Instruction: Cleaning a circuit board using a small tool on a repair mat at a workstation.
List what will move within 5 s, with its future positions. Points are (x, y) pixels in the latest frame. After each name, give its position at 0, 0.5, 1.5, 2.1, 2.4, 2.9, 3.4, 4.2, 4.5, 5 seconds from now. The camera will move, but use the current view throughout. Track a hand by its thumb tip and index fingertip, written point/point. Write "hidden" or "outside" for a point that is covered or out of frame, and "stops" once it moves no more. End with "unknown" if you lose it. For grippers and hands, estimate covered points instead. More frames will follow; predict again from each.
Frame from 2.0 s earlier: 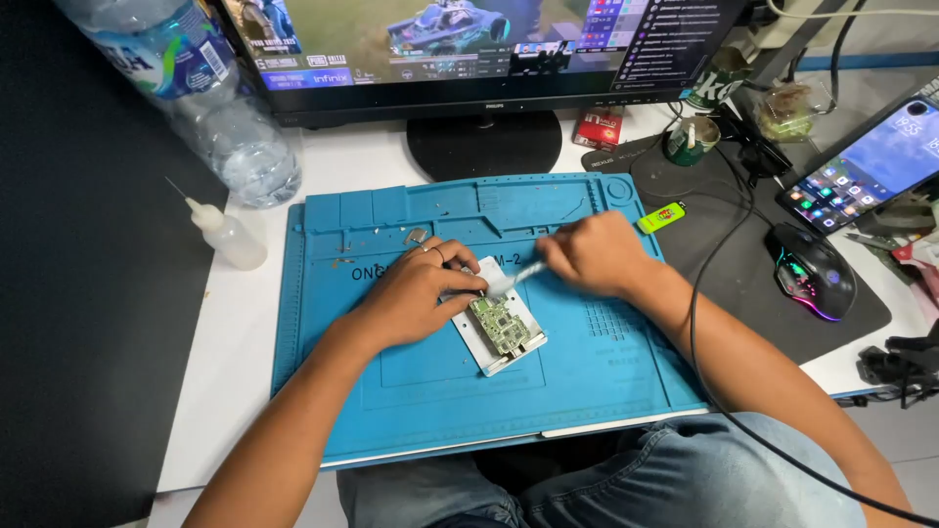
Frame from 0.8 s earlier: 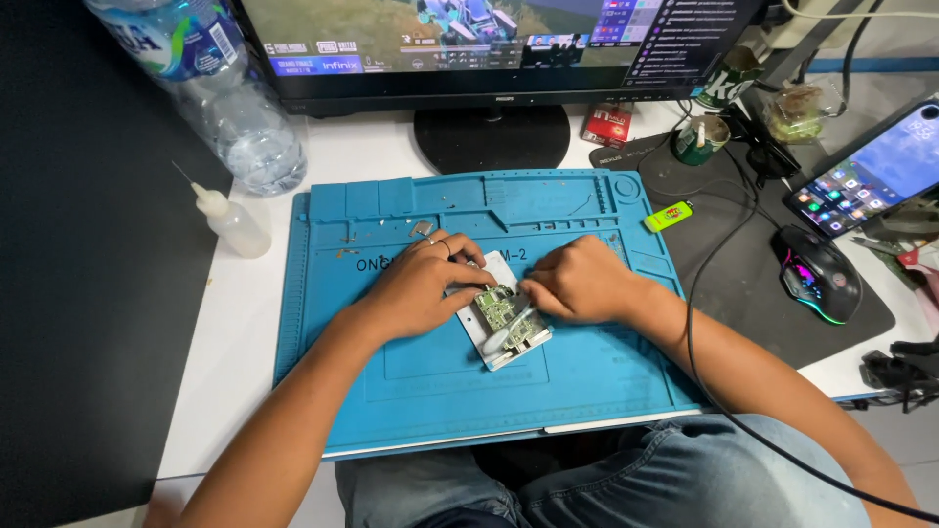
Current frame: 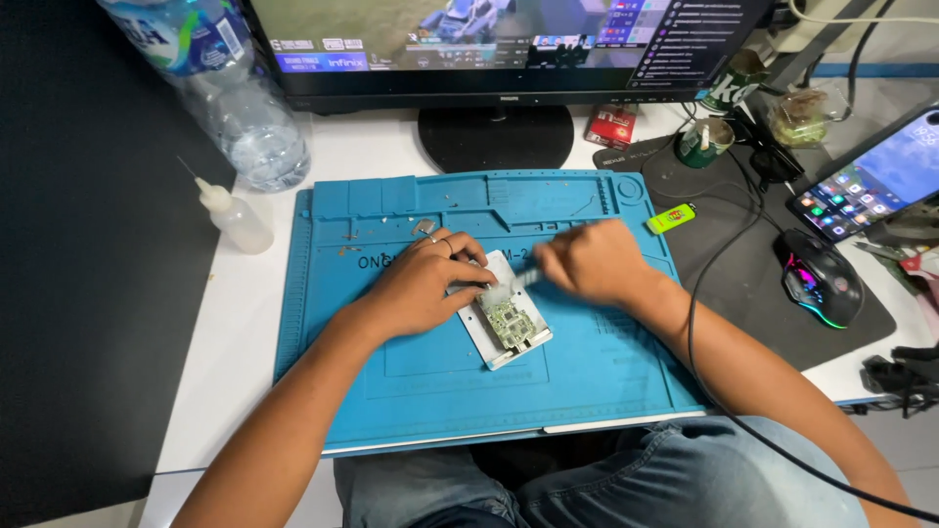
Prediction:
light blue and white toothbrush: (525, 277) (529, 286) (535, 265) (577, 215) (544, 239) (470, 253) (468, 336) (472, 335) (471, 343) (476, 346)
left hand: (474, 290)/(488, 284) (475, 289)/(489, 282) (474, 288)/(487, 283) (476, 276)/(493, 265) (531, 300)/(538, 245) (496, 276)/(519, 269) (408, 364)/(451, 322) (414, 368)/(455, 329) (412, 372)/(457, 335) (417, 375)/(459, 337)
right hand: (535, 252)/(570, 272) (533, 259)/(562, 276) (547, 238)/(581, 261) (579, 189)/(574, 254) (540, 248)/(532, 262) (554, 237)/(532, 263) (590, 227)/(592, 247) (809, 368)/(794, 399) (808, 249)/(808, 265) (692, 154)/(712, 146)

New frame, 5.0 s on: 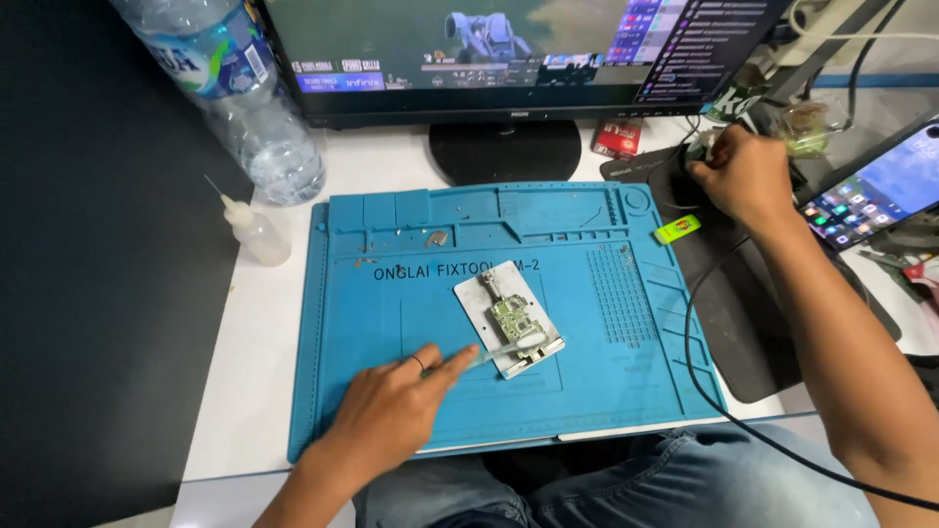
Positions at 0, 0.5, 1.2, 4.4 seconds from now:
light blue and white toothbrush: (489, 356) (478, 343) (492, 351) (476, 337)
left hand: (431, 385)/(472, 348) (419, 377)/(462, 339) (440, 379)/(474, 341) (440, 371)/(462, 332)
right hand: (696, 167)/(716, 159) (736, 150)/(745, 151) (742, 163)/(755, 158) outside

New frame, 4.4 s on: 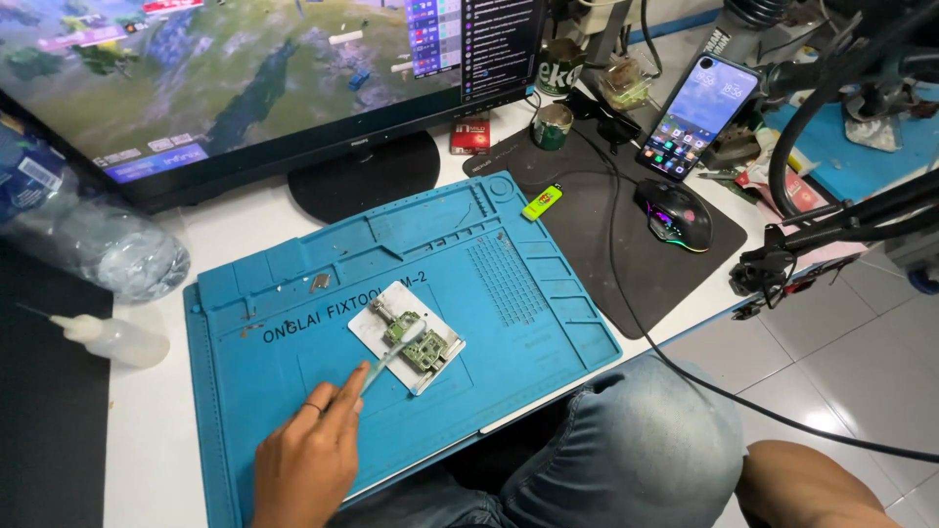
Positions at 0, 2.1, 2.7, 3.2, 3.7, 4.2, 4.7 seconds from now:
light blue and white toothbrush: (381, 365) (375, 362) (396, 373) (374, 362) (373, 312) (309, 244) (382, 259)
left hand: (355, 410)/(366, 364) (354, 410)/(362, 366) (366, 419)/(378, 373) (346, 409)/(359, 363) (364, 356)/(384, 339) (308, 261)/(331, 245) (374, 282)/(397, 269)

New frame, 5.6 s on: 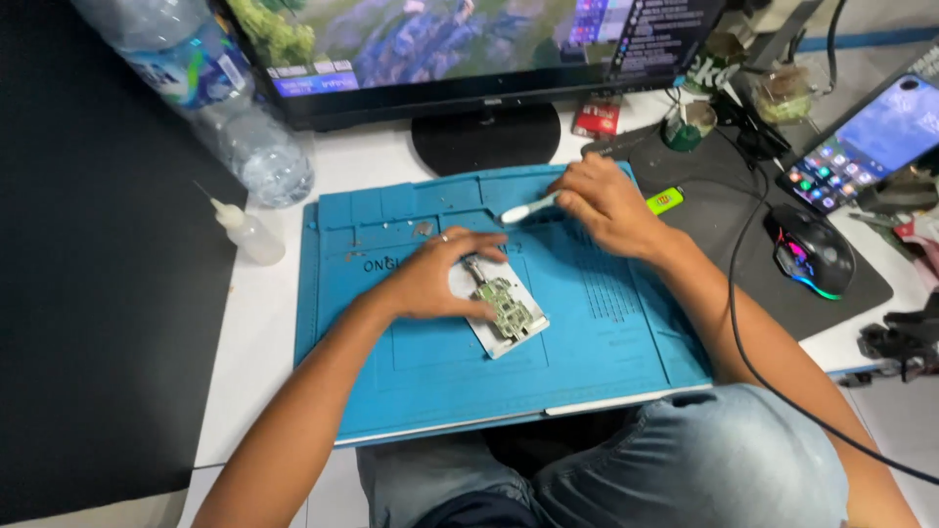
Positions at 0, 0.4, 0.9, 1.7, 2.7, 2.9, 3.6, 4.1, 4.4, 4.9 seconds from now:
light blue and white toothbrush: (546, 202) (543, 233) (522, 275) (516, 285) (522, 266) (519, 268) (513, 276) (529, 253) (527, 266) (520, 256)
left hand: (493, 319)/(507, 240) (487, 322)/(500, 263) (484, 315)/(504, 260) (479, 310)/(505, 258) (481, 304)/(497, 251) (481, 305)/(499, 250) (474, 300)/(496, 253) (480, 301)/(500, 253) (476, 303)/(495, 260) (480, 307)/(499, 248)
right hand: (557, 195)/(555, 202) (556, 224)/(546, 228) (527, 250)/(558, 267) (519, 267)/(549, 272) (527, 251)/(552, 256) (522, 245)/(555, 264) (515, 259)/(544, 262) (537, 236)/(567, 246) (535, 245)/(564, 253) (527, 232)/(557, 245)

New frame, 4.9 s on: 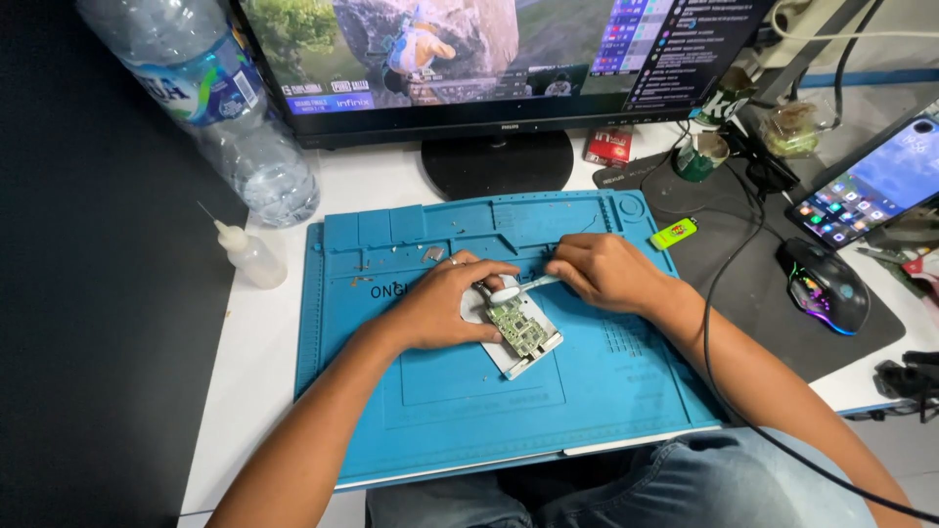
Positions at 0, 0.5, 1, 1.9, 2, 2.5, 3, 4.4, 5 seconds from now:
light blue and white toothbrush: (534, 285) (536, 286) (545, 281) (550, 294) (543, 324) (555, 290) (548, 320) stops
left hand: (494, 339)/(514, 276) (495, 339)/(515, 277) (493, 338)/(515, 278) (492, 338)/(514, 289) (492, 337)/(514, 291) (495, 335)/(516, 295) stops
right hand: (544, 261)/(572, 274) (549, 266)/(565, 275) (556, 251)/(590, 276) (557, 264)/(582, 281) (540, 293)/(571, 306) (559, 259)/(586, 278) (547, 287)/(572, 300) (543, 285)/(577, 296) (550, 282)/(579, 296)

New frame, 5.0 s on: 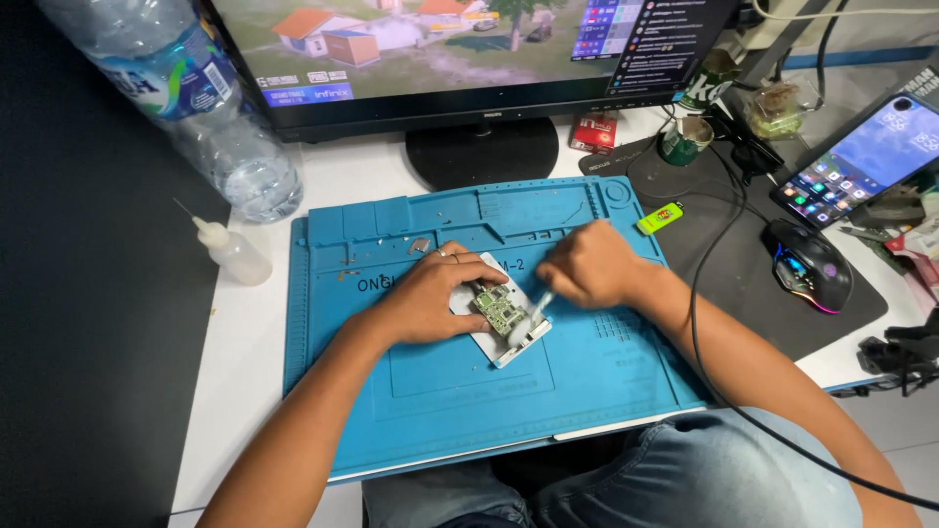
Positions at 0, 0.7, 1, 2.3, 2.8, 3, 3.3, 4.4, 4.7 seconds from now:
light blue and white toothbrush: (540, 307) (537, 290) (539, 288) (537, 281) (526, 317) (536, 276) (529, 276) (525, 288) (526, 269)
right hand: (537, 269)/(566, 284) (535, 262)/(569, 278) (542, 256)/(571, 272) (543, 248)/(579, 263) (523, 280)/(558, 298) (540, 250)/(578, 260) (538, 247)/(570, 264) (530, 259)/(565, 277) (536, 250)/(570, 269)

